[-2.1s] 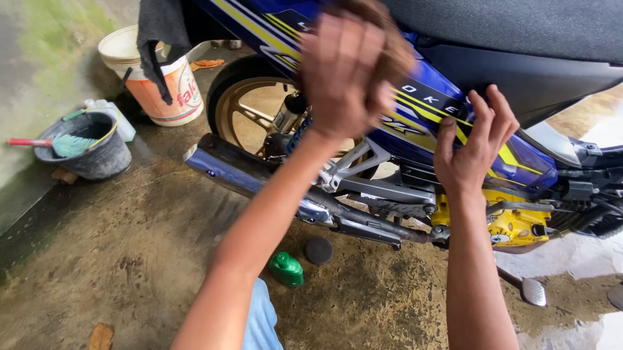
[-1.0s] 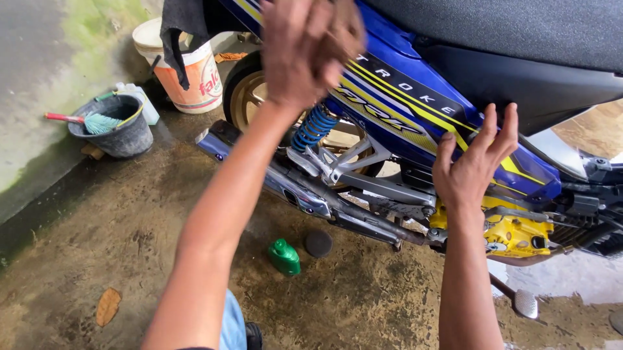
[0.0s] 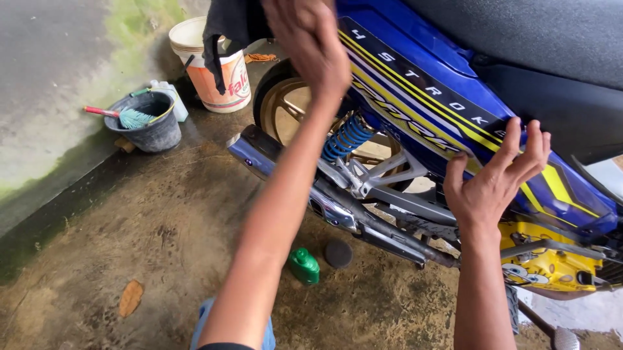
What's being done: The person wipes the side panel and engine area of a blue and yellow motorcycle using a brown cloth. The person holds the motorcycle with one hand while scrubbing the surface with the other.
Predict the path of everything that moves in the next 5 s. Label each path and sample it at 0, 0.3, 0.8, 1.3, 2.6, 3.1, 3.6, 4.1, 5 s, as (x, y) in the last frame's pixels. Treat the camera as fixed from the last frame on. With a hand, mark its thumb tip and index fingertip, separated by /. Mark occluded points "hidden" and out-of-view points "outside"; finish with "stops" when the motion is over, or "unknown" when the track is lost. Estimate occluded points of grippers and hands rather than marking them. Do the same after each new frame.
brown cloth: (313, 12) (326, 28) (361, 59) hidden (403, 30) (376, 41) (425, 61) (449, 74) (418, 60)
left hand: (321, 20)/outside (342, 49)/(308, 12) (369, 69)/(350, 25) unknown
right hand: (465, 158)/(513, 121) (467, 156)/(507, 120) (443, 128)/(481, 89) (540, 96)/(542, 100) (495, 149)/(534, 107) (470, 150)/(559, 102) (461, 144)/(556, 103) (464, 155)/(552, 105) (462, 169)/(544, 112)

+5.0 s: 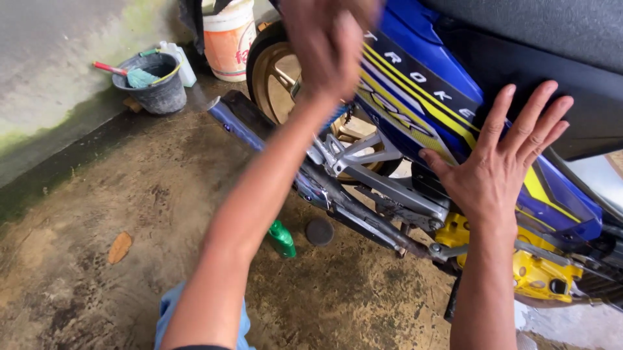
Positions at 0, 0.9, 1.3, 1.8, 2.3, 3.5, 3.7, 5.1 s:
brown cloth: (352, 15) (384, 84) (379, 68) (373, 48) (418, 90) (426, 73) (469, 113) (447, 98)
left hand: (348, 15)/(356, 17) (396, 124)/(370, 54) outside (372, 86)/(375, 29) (428, 149)/(455, 88) (450, 141)/(488, 84) (487, 161)/(526, 134) (478, 145)/(502, 93)
right hand: (427, 151)/(508, 91) (412, 144)/(510, 94) (425, 150)/(504, 87) (421, 155)/(504, 90) (425, 143)/(521, 104) (463, 164)/(540, 121) (494, 172)/(569, 133) (489, 195)/(591, 147)

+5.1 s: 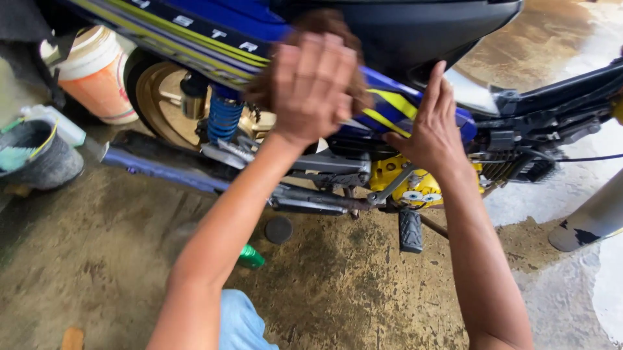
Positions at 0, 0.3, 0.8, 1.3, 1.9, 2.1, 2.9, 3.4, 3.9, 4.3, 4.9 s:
brown cloth: (311, 68) (312, 81) (200, 54) (177, 34) (167, 31) (115, 21) (298, 75) (317, 82) (318, 82) (370, 110) (288, 101)
left hand: (354, 99)/(351, 48) (340, 113)/(352, 72) (206, 68)/(159, 39) (136, 33)/(116, 4) (165, 45)/(111, 9) outside (333, 100)/(324, 51) (324, 128)/(286, 56) (203, 93)/(157, 61) (211, 97)/(164, 68) (199, 96)/(167, 68)
right hand: (393, 135)/(440, 66) (391, 133)/(443, 66) (388, 133)/(441, 67) (383, 132)/(438, 64) (381, 136)/(432, 70) (377, 136)/(429, 72) (287, 128)/(295, 62) (292, 117)/(305, 72) (261, 95)/(277, 61) (351, 126)/(329, 130) (283, 108)/(250, 105)

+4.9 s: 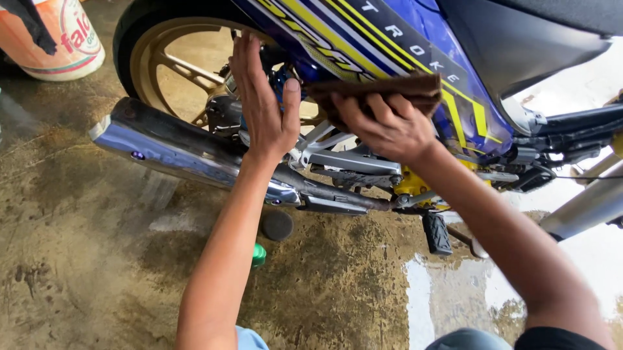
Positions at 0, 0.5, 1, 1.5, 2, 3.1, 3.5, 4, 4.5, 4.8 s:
brown cloth: (378, 99) (352, 87) (402, 115) (424, 137) (372, 103) (347, 45) (452, 108) (401, 51) (399, 30) (448, 45)
left hand: (293, 81)/(257, 39) (281, 89)/(256, 43) (289, 95)/(261, 40) (305, 96)/(262, 44) (298, 98)/(255, 42) (297, 92)/(258, 35) (302, 90)/(264, 29) (307, 86)/(276, 24) (333, 83)/(324, 35) (334, 75)/(321, 24)
right hand: (361, 104)/(334, 97) (335, 91)/(310, 83) (381, 111)/(361, 108) (403, 132)/(386, 125) (350, 112)/(336, 97) (316, 51)/(305, 19) (445, 109)/(472, 76) (362, 67)/(379, 28) (354, 64)/outside (405, 67)/(442, 17)

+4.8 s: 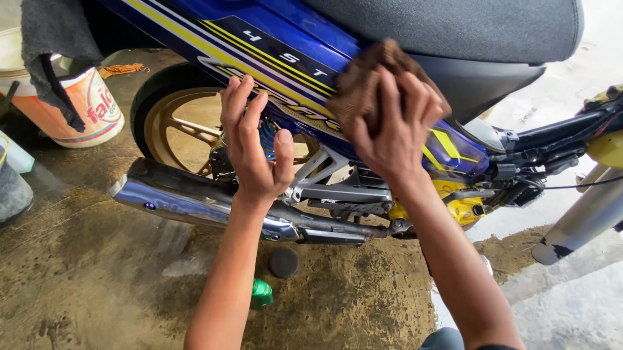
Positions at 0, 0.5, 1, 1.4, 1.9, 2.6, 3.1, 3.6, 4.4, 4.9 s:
brown cloth: (387, 92) (268, 40) (350, 75) (338, 67) (286, 32) (329, 63) (411, 134) (415, 134) (418, 149) (412, 131)
left hand: (285, 129)/(267, 93) (246, 122)/(212, 75) (273, 120)/(246, 70) (280, 123)/(247, 75) (284, 121)/(254, 76) (294, 123)/(266, 77) (325, 132)/(295, 88) (347, 134)/(322, 94) (348, 140)/(341, 104) (348, 141)/(343, 103)
right hand: (358, 112)/(376, 72) (237, 63)/outside (324, 100)/(320, 49) (327, 98)/(309, 47) (260, 53)/outside (289, 89)/(287, 43) (385, 140)/(415, 114) (387, 137)/(415, 116) (396, 157)/(415, 132) (386, 144)/(402, 114)

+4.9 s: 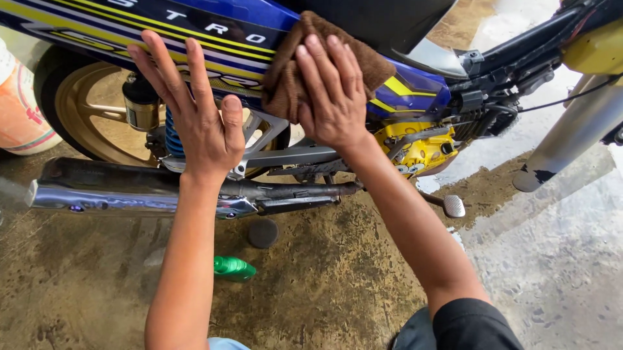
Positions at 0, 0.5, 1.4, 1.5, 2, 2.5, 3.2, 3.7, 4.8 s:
brown cloth: (321, 70) (301, 78) (207, 42) (233, 38) (148, 18) (151, 1) (133, 15) (252, 52) (276, 43)
left hand: (230, 95)/(196, 47) (264, 103)/(242, 77) (214, 54)/(197, 1) (280, 67)/(234, 11) (193, 19)/outside (184, 6)/outside outside (300, 71)/(292, 33) (323, 70)/(313, 19)
right hand: (297, 92)/(301, 50) (300, 66)/(320, 49) (336, 98)/(359, 34) (336, 103)/(359, 37) (334, 100)/(365, 28) (334, 100)/(366, 29) stops

